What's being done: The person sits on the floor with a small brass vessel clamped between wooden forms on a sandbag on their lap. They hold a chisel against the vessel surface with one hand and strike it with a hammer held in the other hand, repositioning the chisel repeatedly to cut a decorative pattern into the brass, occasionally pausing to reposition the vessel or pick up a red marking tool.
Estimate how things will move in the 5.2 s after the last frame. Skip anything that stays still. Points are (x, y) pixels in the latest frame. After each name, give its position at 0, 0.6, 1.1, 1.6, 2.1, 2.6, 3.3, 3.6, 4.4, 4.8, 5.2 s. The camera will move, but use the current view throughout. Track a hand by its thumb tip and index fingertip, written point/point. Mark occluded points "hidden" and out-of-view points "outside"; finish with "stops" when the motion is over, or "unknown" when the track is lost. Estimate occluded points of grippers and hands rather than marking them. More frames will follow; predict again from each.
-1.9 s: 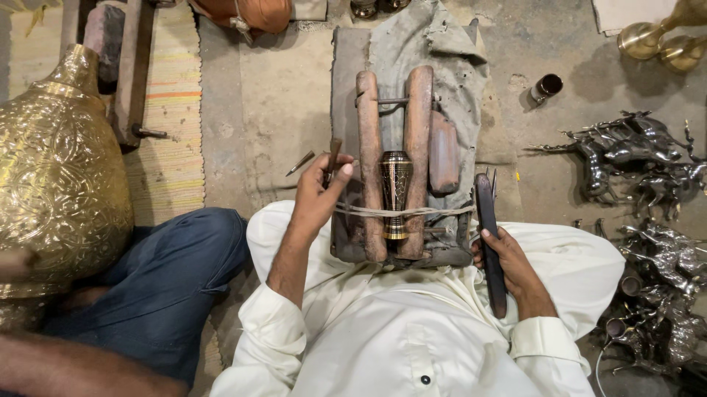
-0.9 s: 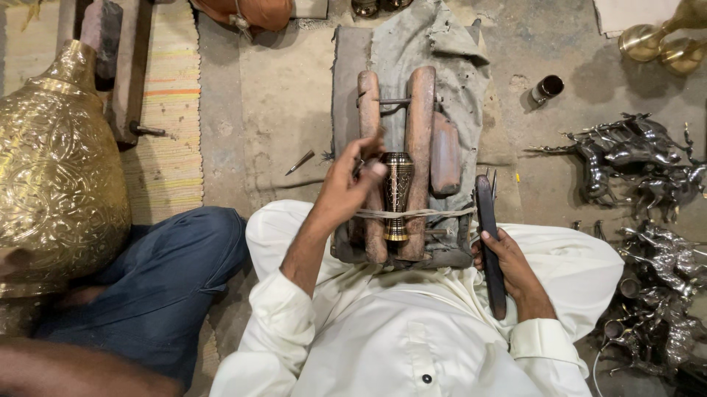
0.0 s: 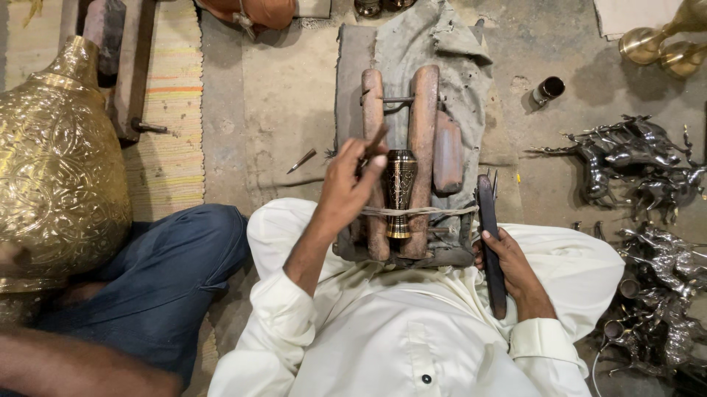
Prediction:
small metal chisel: (373, 144) (379, 148) (380, 148) (362, 144) (359, 153) (431, 164) (401, 152) (386, 176) (413, 167) (430, 166) (438, 171)
dark wooden mallet stick: (492, 246) (490, 246) (494, 243) (500, 242) (510, 218) (507, 207) (538, 191) (510, 188) (554, 156) (542, 154) (539, 178)
left hand: (383, 160)/(383, 153) (397, 173)/(388, 148) (399, 175)/(385, 145) (360, 162)/(363, 142) (381, 175)/(374, 157) (421, 181)/(427, 158) (410, 173)/(405, 153) (404, 185)/(394, 171) (409, 183)/(409, 161) (415, 183)/(422, 162) (417, 189)/(431, 168)
right hand: (478, 226)/(476, 228) (478, 226)/(475, 228) (483, 231)/(477, 228) (493, 228)/(484, 220) (501, 224)/(490, 208) (492, 228)/(490, 204) (528, 210)/(540, 172) (506, 210)/(508, 168) (533, 165)/(523, 125) (544, 181)/(550, 149) (542, 199)/(545, 163)

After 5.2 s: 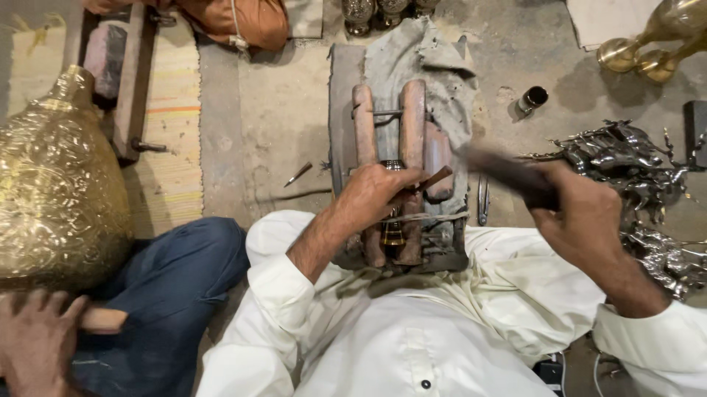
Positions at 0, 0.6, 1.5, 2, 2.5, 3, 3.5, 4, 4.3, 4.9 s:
small metal chisel: (431, 180) (432, 183) (389, 180) (406, 177) (428, 171) (435, 175) (442, 182) (440, 182) (439, 179) (395, 162)
dark wooden mallet stick: (528, 183) (534, 189) (513, 164) (536, 148) (530, 171) (559, 152) (553, 177) (525, 200) (529, 192) (532, 202)
left hand: (411, 198)/(423, 176) (407, 197)/(427, 177) (401, 191)/(390, 177) (404, 192)/(402, 169) (404, 186)/(418, 169) (410, 192)/(424, 174) (421, 198)/(435, 177) (415, 191)/(432, 175) (416, 190)/(430, 174) (399, 179)/(396, 160)
right hand: (532, 203)/(533, 168) (527, 199)/(549, 181) (494, 162)/(494, 146) (532, 158)/(537, 134) (537, 187)/(536, 153) (529, 182)/(548, 165) (524, 216)/(537, 185) (523, 210)/(539, 191) (530, 208)/(539, 185) (527, 218)/(523, 184)

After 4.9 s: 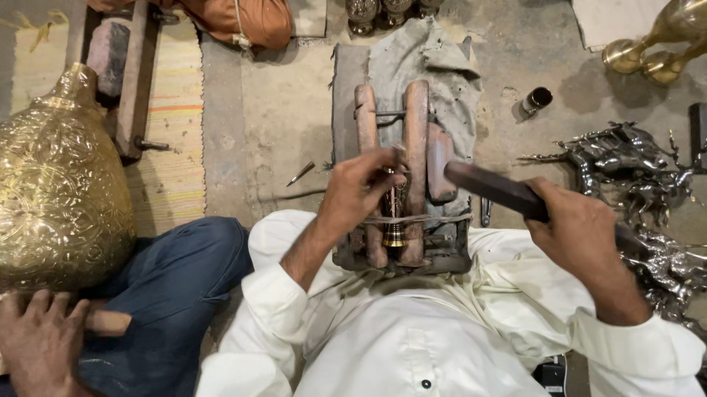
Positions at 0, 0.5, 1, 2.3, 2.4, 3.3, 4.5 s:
small metal chisel: (398, 162) (386, 174) (405, 168) (436, 169) (438, 173) (394, 165) (399, 165)
dark wooden mallet stick: (536, 204) (499, 161) (549, 147) (567, 161) (534, 186) (539, 156) (549, 121)
left hand: (402, 179)/(399, 160) (400, 184)/(388, 171) (410, 180)/(402, 160) (415, 184)/(428, 164) (415, 185)/(429, 167) (397, 177)/(396, 160) (404, 181)/(396, 160)
right hand: (530, 219)/(527, 186) (490, 155)/(492, 138) (536, 160)/(521, 124) (538, 187)/(554, 165) (541, 193)/(544, 166) (530, 179)/(525, 146) (525, 128)/(507, 102)

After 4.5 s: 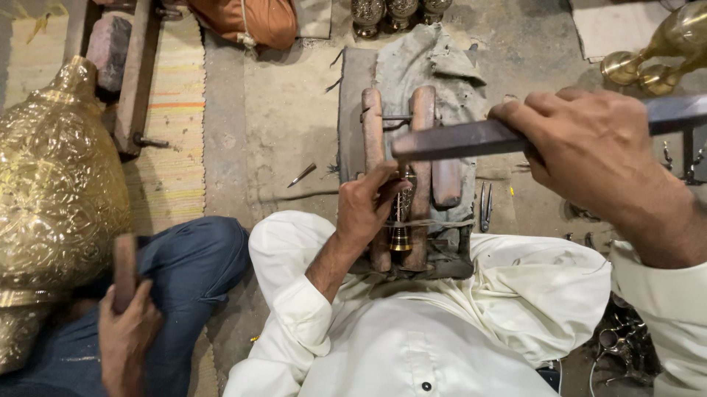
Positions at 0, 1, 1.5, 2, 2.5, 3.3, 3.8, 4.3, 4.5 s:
small metal chisel: (401, 169) (419, 168) (404, 170) (395, 171) (424, 171) (384, 161) (434, 175) (451, 179) (423, 153)
dark wooden mallet stick: (552, 130) (566, 154) (543, 145) (544, 142) (558, 163) (557, 154) (543, 173) (526, 207) (524, 217)
left hand: (406, 185)/(399, 164) (405, 186)/(414, 160) (399, 181)/(400, 159) (398, 184)/(393, 168) (405, 187)/(419, 163) (403, 176)/(394, 163) (415, 187)/(429, 169) (426, 189)/(440, 175) (410, 180)/(422, 150)
right hand: (528, 136)/(511, 110) (563, 162)/(553, 127) (527, 149)/(513, 127) (522, 151)/(516, 131) (549, 170)/(544, 137) (533, 165)/(521, 135) (530, 194)/(542, 163) (530, 225)/(536, 195) (514, 245)/(530, 228)

